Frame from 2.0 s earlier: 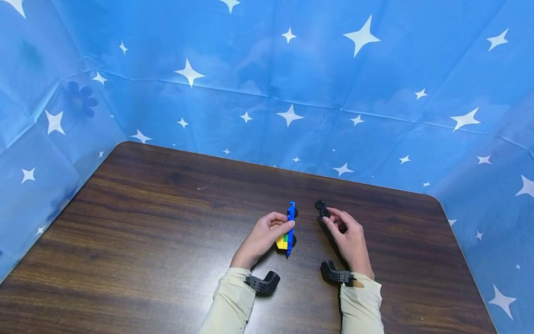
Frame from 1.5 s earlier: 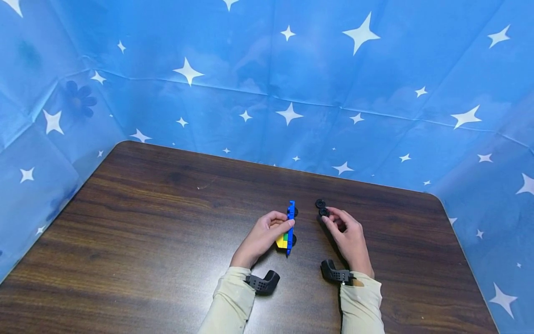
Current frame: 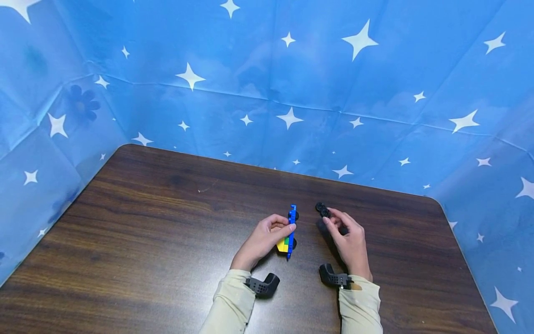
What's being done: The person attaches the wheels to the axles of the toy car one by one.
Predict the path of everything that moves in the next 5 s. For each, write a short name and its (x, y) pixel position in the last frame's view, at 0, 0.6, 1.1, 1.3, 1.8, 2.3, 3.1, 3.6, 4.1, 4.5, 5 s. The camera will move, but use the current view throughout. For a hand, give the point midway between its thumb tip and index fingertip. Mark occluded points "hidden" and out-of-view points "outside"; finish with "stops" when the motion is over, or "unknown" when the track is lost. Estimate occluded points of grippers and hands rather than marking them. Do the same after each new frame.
black toy wheel: (324, 212) (323, 212) (322, 213) (322, 214) (321, 213) (321, 214) (320, 215) (312, 216) (305, 218) (301, 219) (300, 221)
right hand: (316, 211) (315, 211) (314, 211) (313, 212) (313, 212) (312, 212) (311, 213) (304, 213) (298, 215) (294, 218) (292, 219)

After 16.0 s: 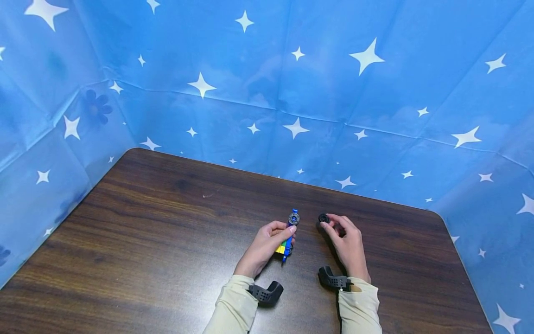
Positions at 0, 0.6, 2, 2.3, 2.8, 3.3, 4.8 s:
black toy wheel: (323, 219) (321, 220) (319, 222) (318, 222) (318, 222) (317, 223) (315, 227)
right hand: (314, 216) (312, 217) (310, 219) (310, 219) (310, 219) (309, 220) (307, 224)

